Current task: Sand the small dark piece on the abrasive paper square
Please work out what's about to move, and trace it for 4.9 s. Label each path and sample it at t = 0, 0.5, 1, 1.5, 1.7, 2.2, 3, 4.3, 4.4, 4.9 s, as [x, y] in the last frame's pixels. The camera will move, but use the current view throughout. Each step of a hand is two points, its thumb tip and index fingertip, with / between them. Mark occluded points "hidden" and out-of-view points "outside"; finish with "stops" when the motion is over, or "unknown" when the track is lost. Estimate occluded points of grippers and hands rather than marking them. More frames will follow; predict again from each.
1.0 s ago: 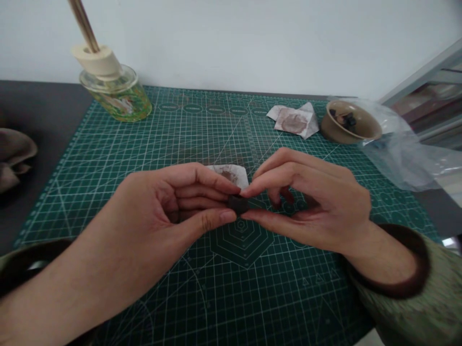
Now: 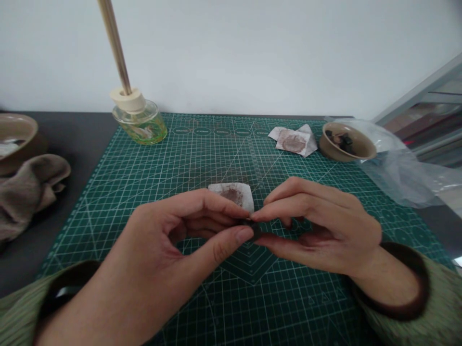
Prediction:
small dark piece: [253, 231] [253, 235] [252, 239] [254, 240] [256, 240] [256, 241] [258, 243] stops
left hand: [249, 235]/[256, 225] [253, 246]/[258, 232] [252, 239]/[255, 236] [259, 254]/[260, 237] [258, 257]/[262, 234] [257, 259]/[262, 237] [256, 256]/[265, 235] [259, 255]/[262, 237] [258, 257]/[264, 237] [260, 261]/[261, 243]
right hand: [248, 238]/[252, 222] [250, 238]/[255, 226] [250, 242]/[253, 230] [249, 243]/[255, 233] [251, 241]/[255, 234] [252, 242]/[258, 229] [251, 247]/[256, 229] [253, 248]/[260, 229] [253, 252]/[260, 231] [255, 249]/[261, 230]

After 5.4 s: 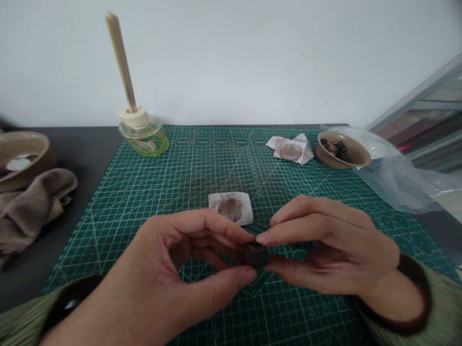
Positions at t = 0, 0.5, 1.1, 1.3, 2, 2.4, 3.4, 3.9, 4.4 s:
small dark piece: [257, 256] [256, 255] [261, 204] [240, 206] [234, 212] [234, 211] [228, 212] [237, 210] [229, 209]
left hand: [254, 270]/[259, 256] [257, 268]/[259, 253] [223, 230]/[228, 207] [222, 228]/[228, 210] [220, 224]/[226, 213] [220, 225]/[223, 213] [223, 222]/[226, 209] [222, 223]/[225, 213] [222, 222]/[225, 208]
right hand: [252, 259]/[258, 245] [255, 265]/[259, 241] [260, 214]/[264, 210] [241, 212]/[238, 208] [234, 215]/[236, 210] [232, 213]/[234, 209] [229, 218]/[229, 211] [232, 213]/[233, 211] [231, 213]/[230, 209]

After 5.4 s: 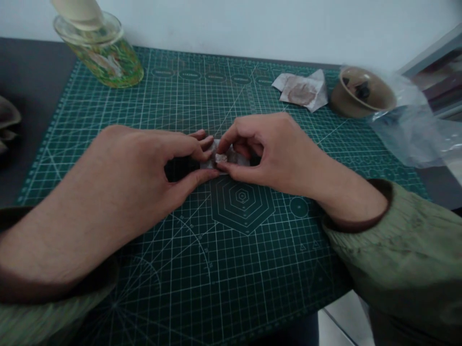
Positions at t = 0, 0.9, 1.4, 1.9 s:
small dark piece: [221, 160] [223, 154] [236, 156] [220, 162]

